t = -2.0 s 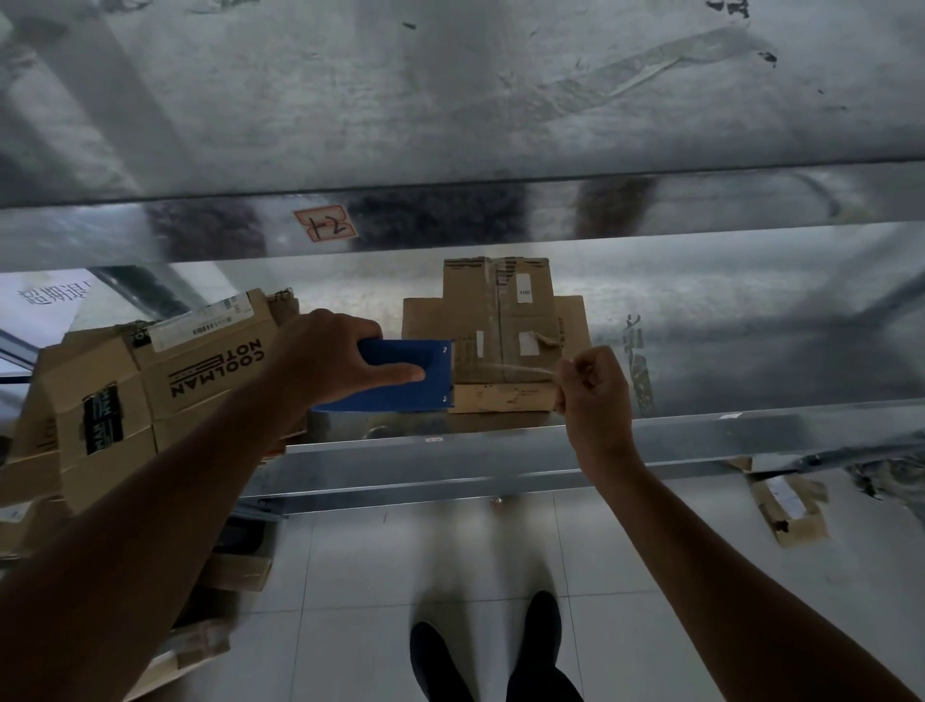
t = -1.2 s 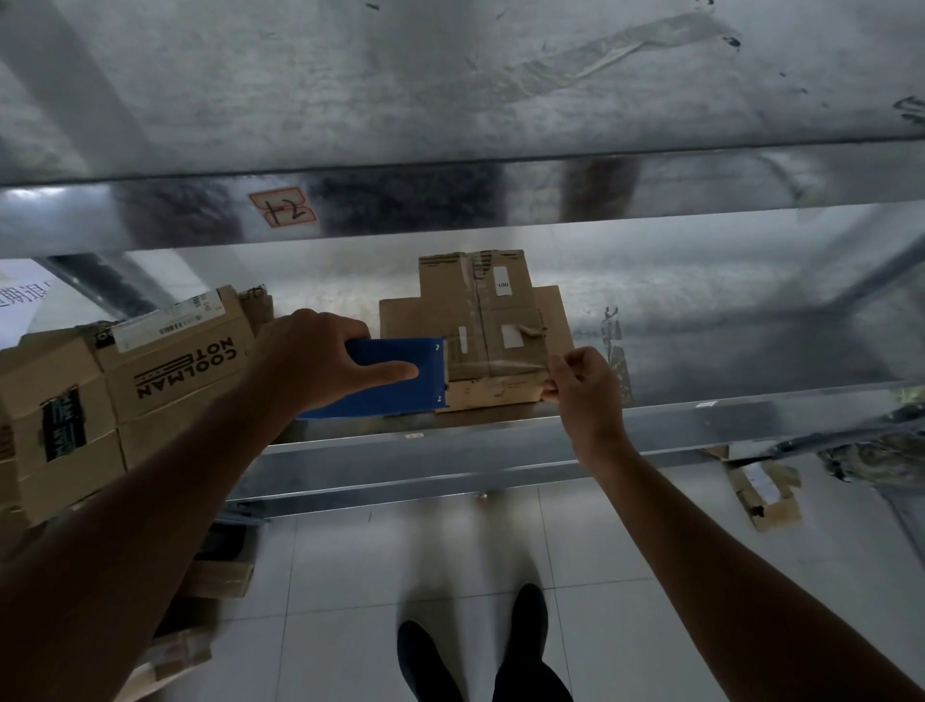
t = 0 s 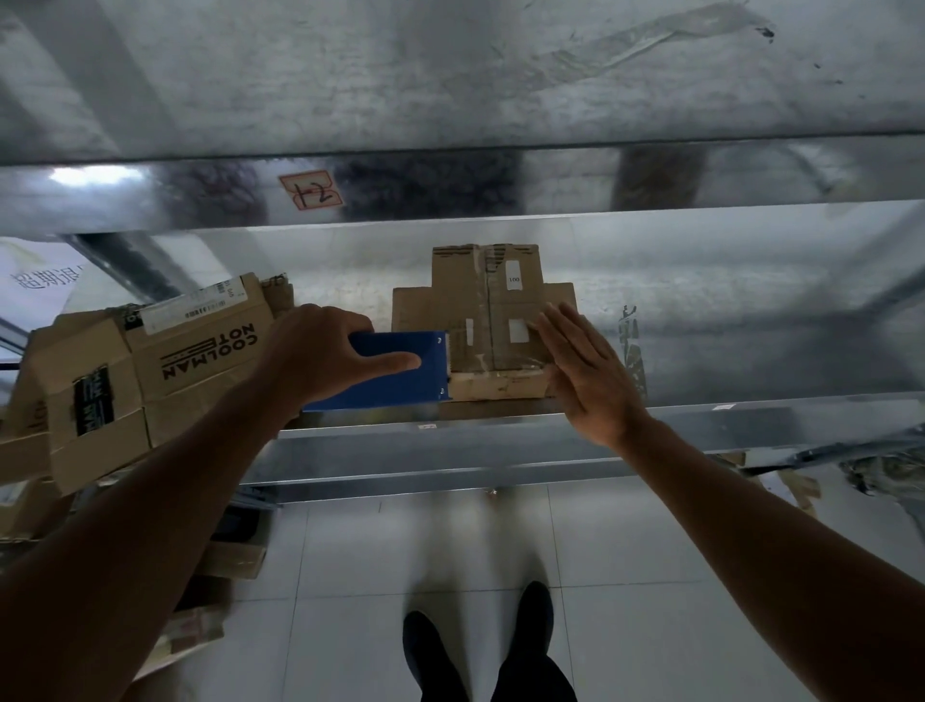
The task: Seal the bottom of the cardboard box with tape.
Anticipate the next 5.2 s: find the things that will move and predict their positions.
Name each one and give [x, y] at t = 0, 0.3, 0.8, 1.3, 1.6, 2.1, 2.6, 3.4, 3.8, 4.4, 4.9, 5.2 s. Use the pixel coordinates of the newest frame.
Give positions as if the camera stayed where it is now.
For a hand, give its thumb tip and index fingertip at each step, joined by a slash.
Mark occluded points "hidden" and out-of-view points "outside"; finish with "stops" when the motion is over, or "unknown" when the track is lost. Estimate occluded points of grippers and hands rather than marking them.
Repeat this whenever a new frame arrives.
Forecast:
blue tape dispenser: [382, 373] [381, 374] [371, 372] [337, 367] [344, 369] [373, 365] [382, 355] [341, 356] [343, 355] [341, 354] [349, 359] [354, 361]
small brown cardboard box: [488, 327] [488, 328] [487, 326] [488, 325] [488, 324] [488, 324] [493, 321] [490, 323] [486, 332] [500, 349] [511, 343] [512, 345]
left hand: [410, 356]/[369, 350] [408, 356]/[367, 348] [396, 361]/[353, 347] [366, 351]/[320, 342] [376, 353]/[324, 348] [417, 353]/[347, 347] [422, 336]/[357, 323] [381, 341]/[313, 341] [375, 343]/[308, 344] [371, 339]/[302, 345] [379, 343]/[316, 347] [384, 349]/[319, 341]
right hand: [547, 359]/[544, 316] [475, 368]/[463, 330] [476, 369]/[464, 328] [467, 363]/[449, 324] [445, 369]/[441, 333] [444, 368]/[448, 331] [441, 357]/[451, 324] [429, 368]/[438, 359] [446, 380]/[450, 325] [494, 374]/[474, 330] [454, 368]/[471, 325] [446, 381]/[472, 329]

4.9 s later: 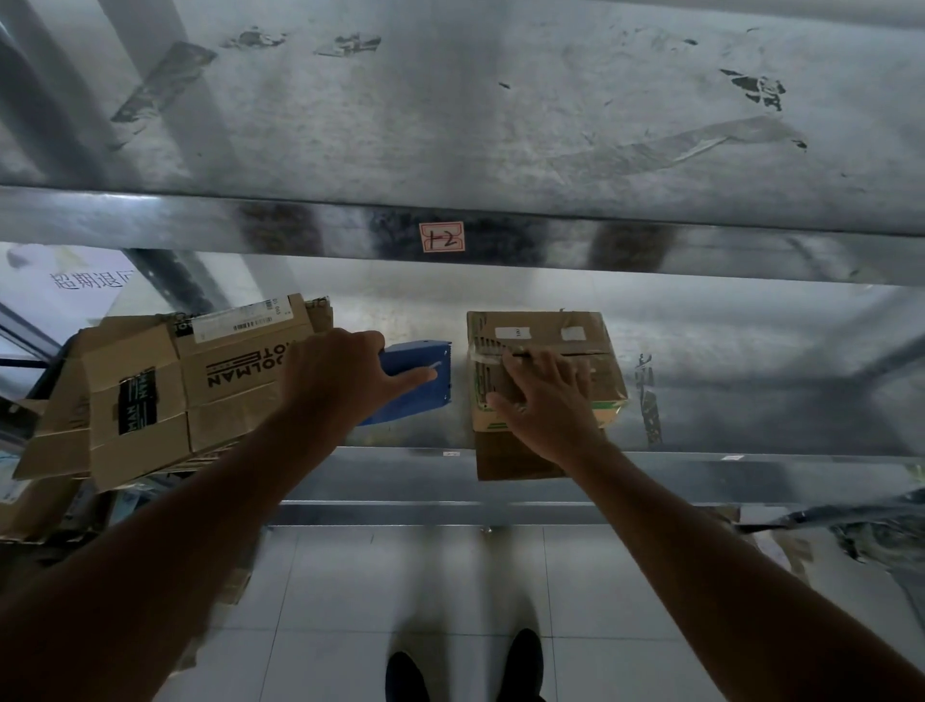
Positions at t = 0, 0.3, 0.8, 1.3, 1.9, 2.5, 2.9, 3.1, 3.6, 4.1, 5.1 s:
blue tape dispenser: [403, 381] [407, 384] [395, 392] [401, 395] [422, 402] [436, 400] [441, 402] [441, 405] [438, 402] [419, 390] [404, 392]
small brown cardboard box: [543, 379] [544, 381] [513, 366] [517, 368] [511, 360] stops
left hand: [436, 368]/[370, 368] [439, 374]/[372, 362] [422, 380]/[360, 375] [422, 389]/[367, 379] [435, 416]/[393, 385] [449, 432]/[416, 386] [453, 437]/[419, 388] [451, 441]/[413, 394] [448, 433]/[411, 388] [428, 386]/[387, 370] [428, 375]/[392, 372]
right hand: [492, 398]/[505, 360] [482, 410]/[506, 363] [527, 418]/[505, 376] [501, 401]/[506, 372] [507, 391]/[496, 356] [486, 406]/[476, 386] [489, 399]/[481, 386] [493, 398]/[479, 392] [491, 391]/[485, 390] [567, 363]/[563, 379] [585, 382]/[586, 404]

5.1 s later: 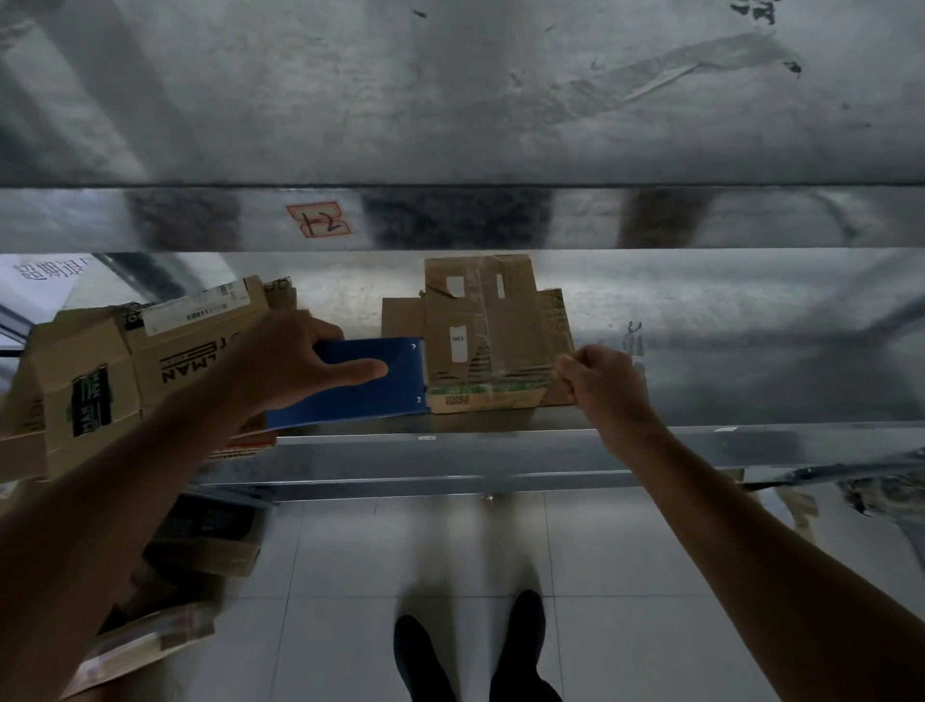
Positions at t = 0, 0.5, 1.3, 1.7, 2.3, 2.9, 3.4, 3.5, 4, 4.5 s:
blue tape dispenser: [354, 385] [355, 380] [356, 385] [356, 387] [357, 385] [358, 381] [301, 375] [310, 373] [322, 376] [362, 377]
left hand: [375, 368]/[345, 362] [380, 365]/[346, 357] [379, 368]/[343, 368] [379, 372]/[342, 369] [375, 366]/[340, 369] [374, 364]/[340, 362] [314, 363]/[279, 356] [327, 357]/[287, 353] [345, 362]/[297, 354] [389, 356]/[342, 342]
right hand: [561, 361]/[561, 384] [565, 370]/[568, 389] [547, 375]/[546, 334] [541, 379]/[550, 335] [490, 370]/[485, 336] [450, 380]/[445, 334] [450, 380]/[441, 333] [449, 378]/[442, 332] [429, 380]/[438, 326] [426, 381]/[431, 327]

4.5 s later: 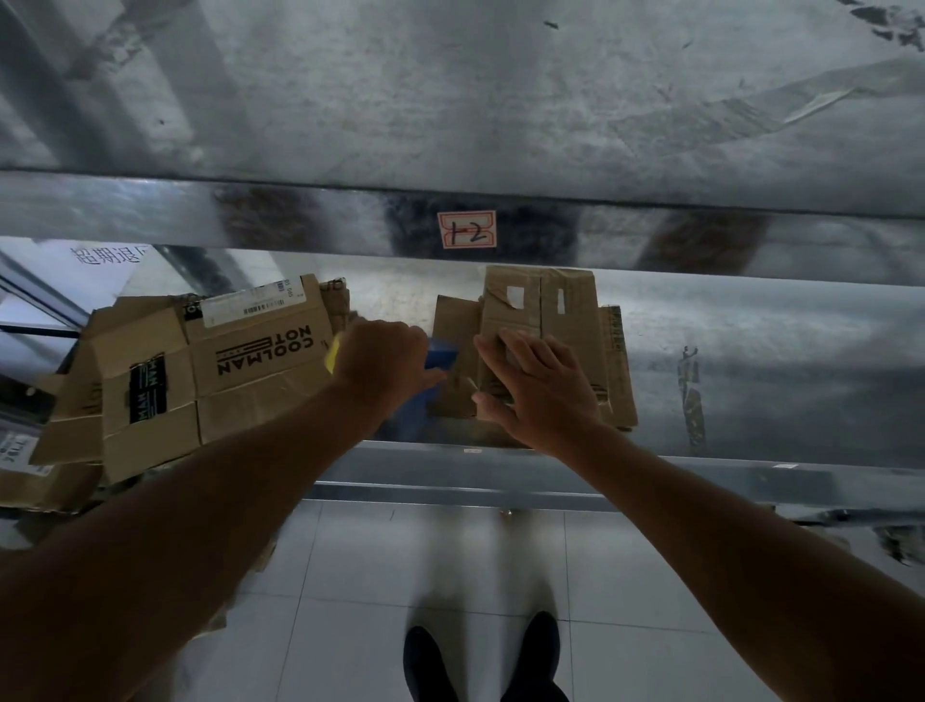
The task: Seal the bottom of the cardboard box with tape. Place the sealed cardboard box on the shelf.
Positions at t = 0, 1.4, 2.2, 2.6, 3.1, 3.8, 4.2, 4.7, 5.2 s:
blue tape dispenser: [412, 384] [432, 350] [443, 349] [430, 369] stops
small brown cardboard box: [539, 349] [579, 365] [612, 365] [620, 368] [653, 376] [769, 632] outside outside outside
left hand: [447, 366]/[400, 347] [439, 347]/[412, 348] [465, 360]/[432, 360] [617, 378]/[571, 352] [639, 406]/[608, 376] [669, 591]/[653, 525] [797, 685]/[785, 615] outside/[843, 626] outside
right hand: [483, 394]/[490, 338] [521, 395]/[539, 340] [573, 388]/[593, 339] [648, 398]/[689, 347] [690, 408]/[707, 368] outside/[868, 616] outside outside outside

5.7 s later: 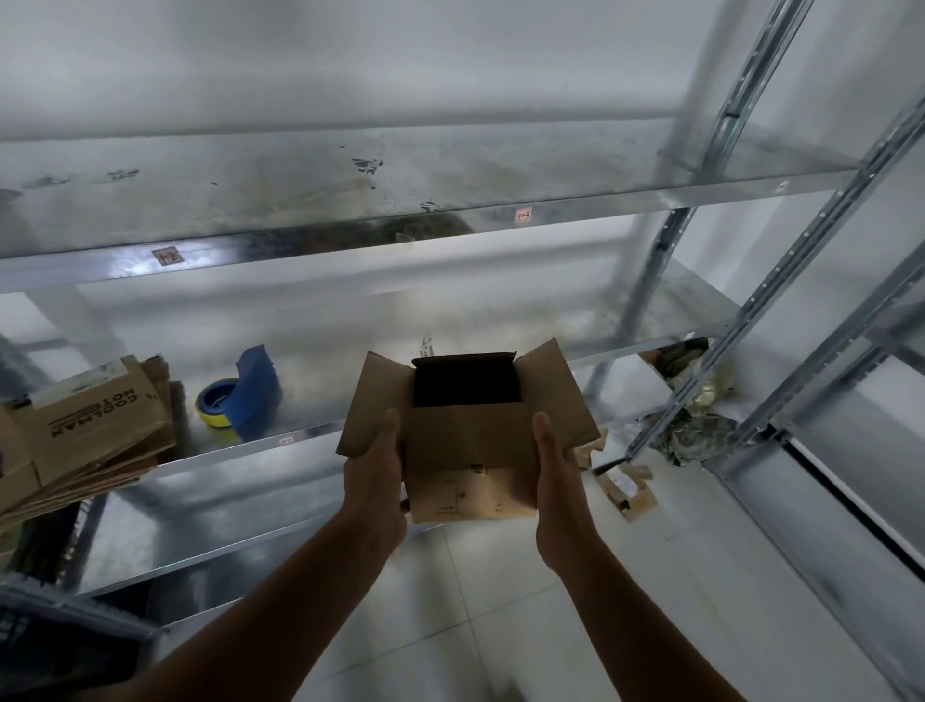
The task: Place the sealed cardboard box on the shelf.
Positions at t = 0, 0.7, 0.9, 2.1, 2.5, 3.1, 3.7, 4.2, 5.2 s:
small brown cardboard box: [468, 431] [517, 402] [528, 413] [483, 418] [490, 407] [555, 392] [702, 358] [717, 297] [729, 260]
left hand: [392, 412]/[385, 426] [481, 444]/[453, 410] [410, 371]/[415, 376] [532, 434]/[535, 399] [537, 428]/[529, 385] [496, 400]/[465, 362] [624, 376]/[617, 369] [664, 319]/[655, 317] [674, 279]/[660, 277]
right hand: [534, 412]/[533, 414] [552, 445]/[551, 428] [570, 448]/[562, 428] [552, 444]/[542, 438] [541, 409]/[536, 409] [607, 411]/[605, 408] [752, 378]/[734, 374] [778, 324]/[778, 317] [746, 291]/[724, 285]

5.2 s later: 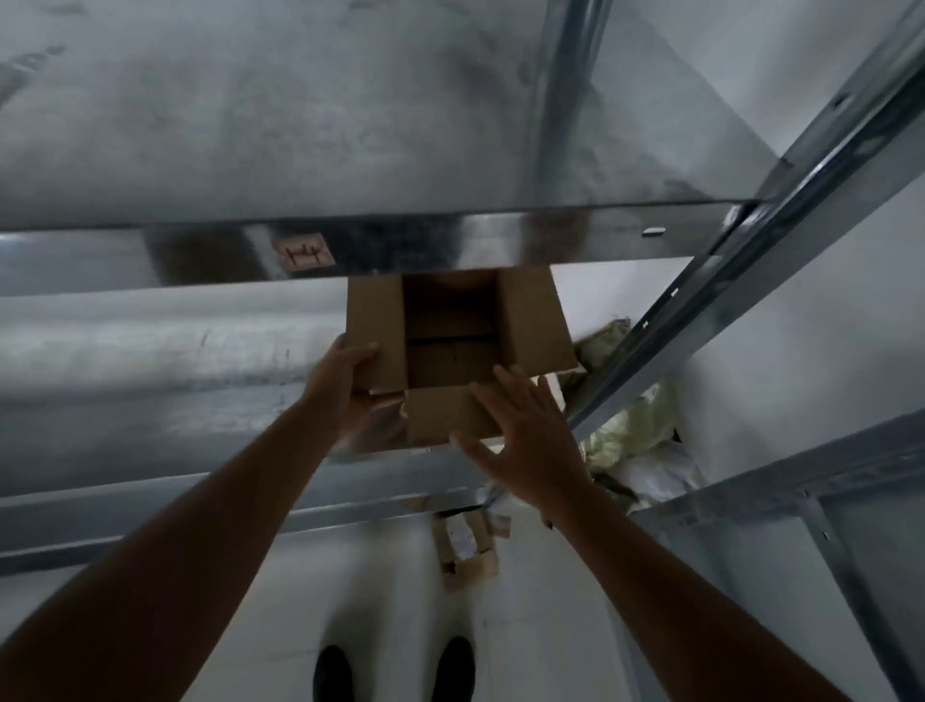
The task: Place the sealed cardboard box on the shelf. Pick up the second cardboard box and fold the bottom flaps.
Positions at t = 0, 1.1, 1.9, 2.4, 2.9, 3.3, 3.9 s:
small brown cardboard box: [455, 347] [473, 340] hidden hidden hidden hidden hidden
left hand: [380, 352]/[376, 336] [357, 374]/[349, 365] outside outside outside outside outside
right hand: [458, 432]/[473, 384] [413, 421]/[426, 377] outside outside outside outside outside

